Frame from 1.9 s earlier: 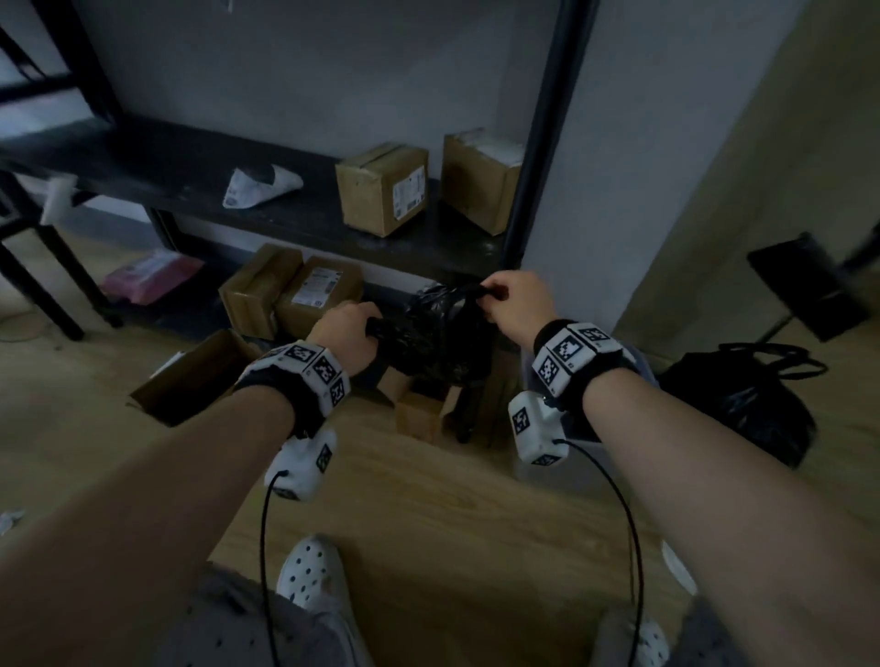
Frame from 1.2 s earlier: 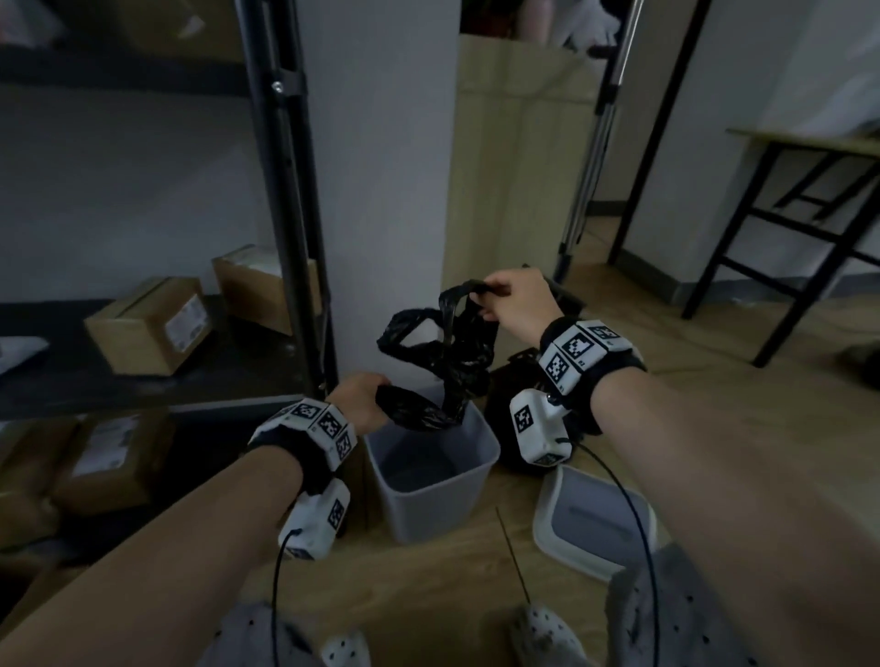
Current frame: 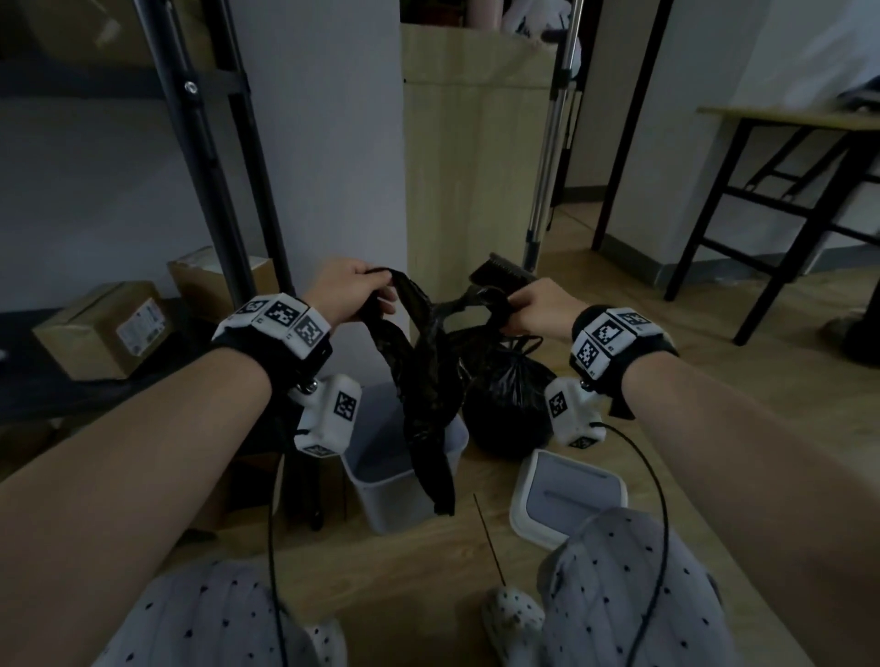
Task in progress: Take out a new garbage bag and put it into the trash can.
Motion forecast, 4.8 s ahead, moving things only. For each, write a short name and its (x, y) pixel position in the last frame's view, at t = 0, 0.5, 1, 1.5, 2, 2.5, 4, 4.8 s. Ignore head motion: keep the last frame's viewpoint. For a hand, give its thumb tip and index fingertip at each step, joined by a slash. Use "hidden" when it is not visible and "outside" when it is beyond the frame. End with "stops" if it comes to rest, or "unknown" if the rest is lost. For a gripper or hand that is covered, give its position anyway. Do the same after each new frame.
empty black garbage bag: (429, 378) (435, 379) (436, 351) (412, 424) (419, 446) (421, 468) (406, 412) (404, 408)
left hand: (390, 271)/(396, 287) (397, 198)/(401, 207) (367, 188)/(374, 197) (352, 331)/(352, 346) (359, 368)/(363, 371) (332, 405)/(351, 405) (358, 368)/(353, 384) (371, 409)/(380, 383)
right hand: (506, 325)/(507, 337) (509, 285)/(518, 304) (498, 305)/(496, 278) (482, 403)/(472, 381) (467, 446)/(458, 409) (500, 452)/(503, 447) (447, 379)/(459, 388) (437, 407)/(434, 377)

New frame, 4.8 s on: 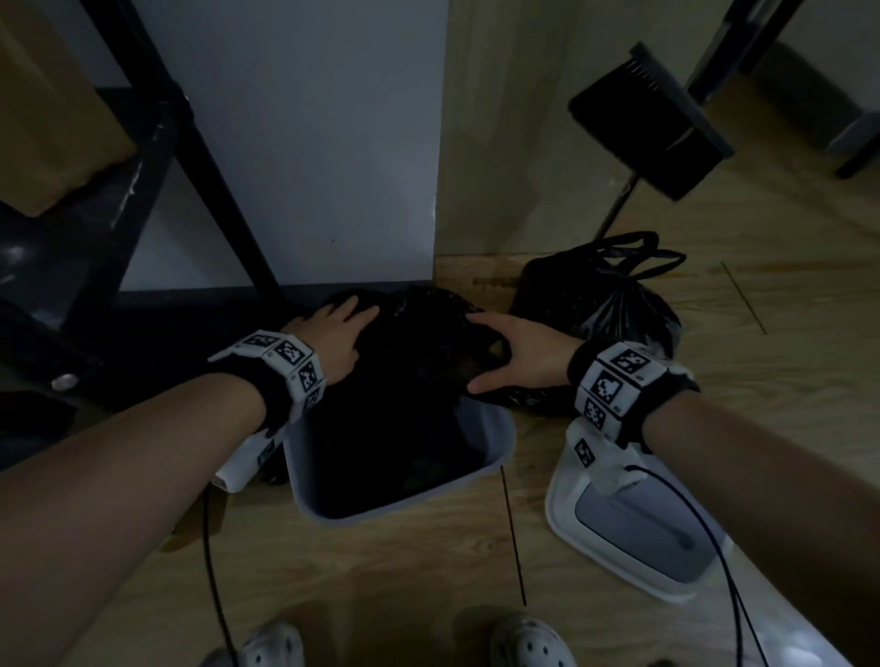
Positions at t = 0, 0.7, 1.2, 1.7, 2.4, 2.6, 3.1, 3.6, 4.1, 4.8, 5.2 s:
empty black garbage bag: (410, 364) (387, 376) (363, 384) (369, 391) (353, 393) (366, 394) (388, 409) (401, 409) (402, 402) (380, 420) (386, 419)
left hand: (352, 354)/(374, 304) (271, 396)/(280, 377) (245, 452)/(270, 409) (264, 439)/(311, 405) (256, 448)/(285, 420) (259, 475)/(281, 454) (298, 514)/(310, 476) (302, 492)/(317, 458) (322, 493)/(332, 470) (268, 536)/(275, 534) (282, 536)/(301, 534)
right hand: (468, 386)/(468, 313) (500, 367)/(474, 352) (431, 381)/(420, 346) (421, 408)/(441, 416) (456, 374)/(432, 350) (498, 411)/(469, 394) (561, 507)/(542, 505) (521, 472)/(515, 460) (531, 501)/(508, 478) (416, 547)/(396, 534) (428, 585)/(406, 573)

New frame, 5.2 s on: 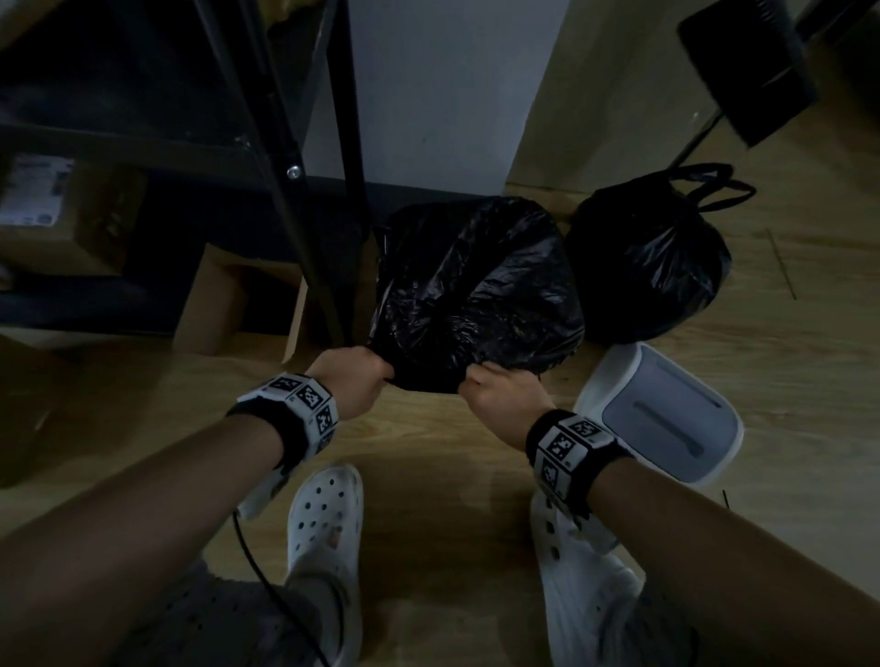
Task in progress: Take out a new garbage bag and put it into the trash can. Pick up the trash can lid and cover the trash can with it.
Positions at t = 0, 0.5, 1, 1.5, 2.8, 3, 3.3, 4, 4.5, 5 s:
left hand: (380, 372)/(389, 379) (399, 284)/(405, 255) (373, 274)/(372, 254) (417, 263)/(411, 236) (377, 216)/(368, 230) (376, 206)/(373, 199) (445, 258)/(452, 226) (452, 299)/(453, 276) (650, 339)/(634, 317) (722, 402)/(721, 392)
right hand: (492, 430)/(477, 416) (493, 355)/(488, 351) (564, 319)/(554, 301) (544, 327)/(542, 292) (531, 342)/(528, 363) (535, 347)/(532, 369) (514, 325)/(507, 298) (526, 304)/(528, 283) (721, 363)/(721, 334) (810, 442)/(806, 429)

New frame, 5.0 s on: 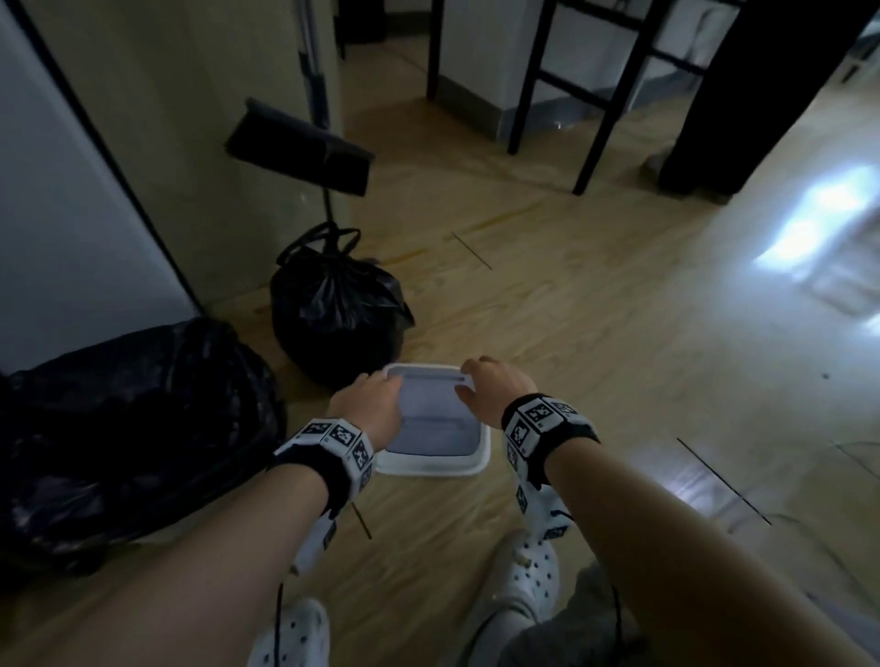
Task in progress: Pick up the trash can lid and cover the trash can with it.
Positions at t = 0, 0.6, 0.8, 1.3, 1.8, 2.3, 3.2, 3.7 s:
gray and white trash can lid: (430, 419) (430, 410) (431, 410) (452, 398) (387, 353) (125, 405) (126, 406) (134, 419)
left hand: (392, 392)/(399, 382) (388, 425)/(373, 409) (386, 428)/(379, 424) (400, 422)/(393, 412) (295, 387)/(286, 347) (7, 503)/outside (42, 479)/(11, 464) (48, 496)/(15, 490)
right hand: (458, 383)/(464, 372) (473, 418)/(490, 402) (474, 427)/(481, 412) (517, 439)/(508, 398) (498, 408)/(483, 333) (282, 415)/(269, 311) (233, 412)/(238, 359) (232, 424)/(241, 369)

